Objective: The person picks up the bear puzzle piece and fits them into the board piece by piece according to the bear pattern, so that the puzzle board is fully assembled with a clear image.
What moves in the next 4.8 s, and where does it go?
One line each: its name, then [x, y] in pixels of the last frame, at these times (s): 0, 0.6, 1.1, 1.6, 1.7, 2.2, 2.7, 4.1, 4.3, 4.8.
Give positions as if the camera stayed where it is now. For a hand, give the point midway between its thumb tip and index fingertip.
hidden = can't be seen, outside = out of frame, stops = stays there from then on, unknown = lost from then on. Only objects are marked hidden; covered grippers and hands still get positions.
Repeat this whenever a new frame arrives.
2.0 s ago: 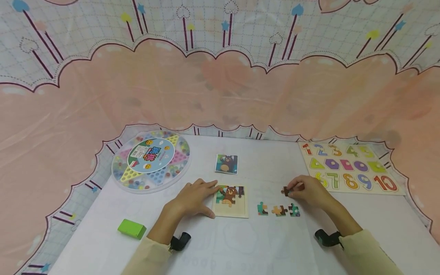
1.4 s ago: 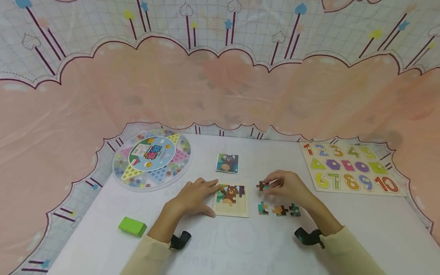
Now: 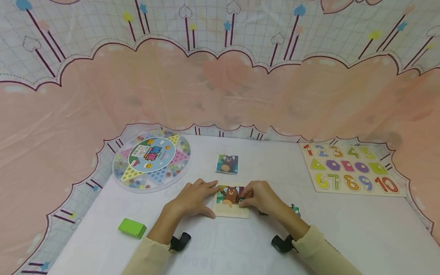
teal and tan corner puzzle piece: [262, 212] [262, 212] [262, 212] [262, 212] [262, 212] [262, 212] [263, 210] [251, 201] [246, 203] [232, 205]
right hand: [234, 202] [236, 204] [236, 203] [237, 203] [238, 203] [260, 200] [259, 214] [248, 202] [244, 204] [228, 206]

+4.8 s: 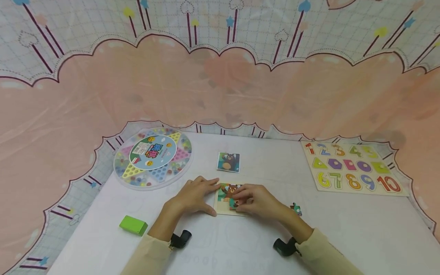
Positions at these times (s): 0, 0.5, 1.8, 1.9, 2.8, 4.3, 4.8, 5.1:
teal and tan corner puzzle piece: [234, 203] [223, 204] stops
orange and brown puzzle piece: [284, 210] [284, 210] [284, 210] [284, 210] [284, 210] [281, 210] [276, 206] [270, 202]
right hand: [229, 204] [219, 205] [218, 205] [218, 205] [219, 206] [276, 213] [271, 208] [265, 204]

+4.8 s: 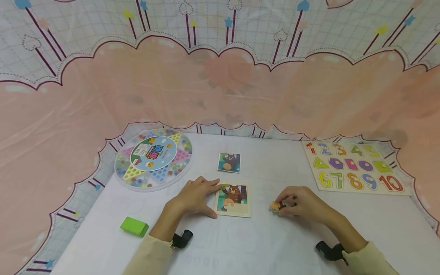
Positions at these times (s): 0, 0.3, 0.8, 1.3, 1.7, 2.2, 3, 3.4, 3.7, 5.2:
orange and brown puzzle piece: [277, 206] [271, 202] [250, 201] [232, 205] stops
right hand: [272, 209] [266, 204] [245, 203] [227, 206] [227, 208] [227, 210] [228, 208] [233, 207] [255, 202] [291, 212]

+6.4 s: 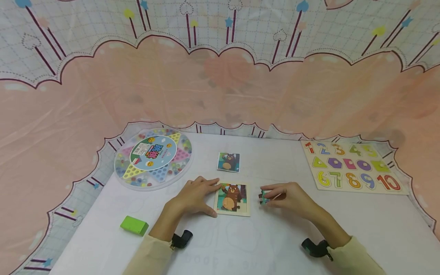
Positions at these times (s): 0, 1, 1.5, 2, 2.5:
green and dark corner puzzle piece: [264, 198] [243, 204] stops
right hand: [259, 202] [237, 210] stops

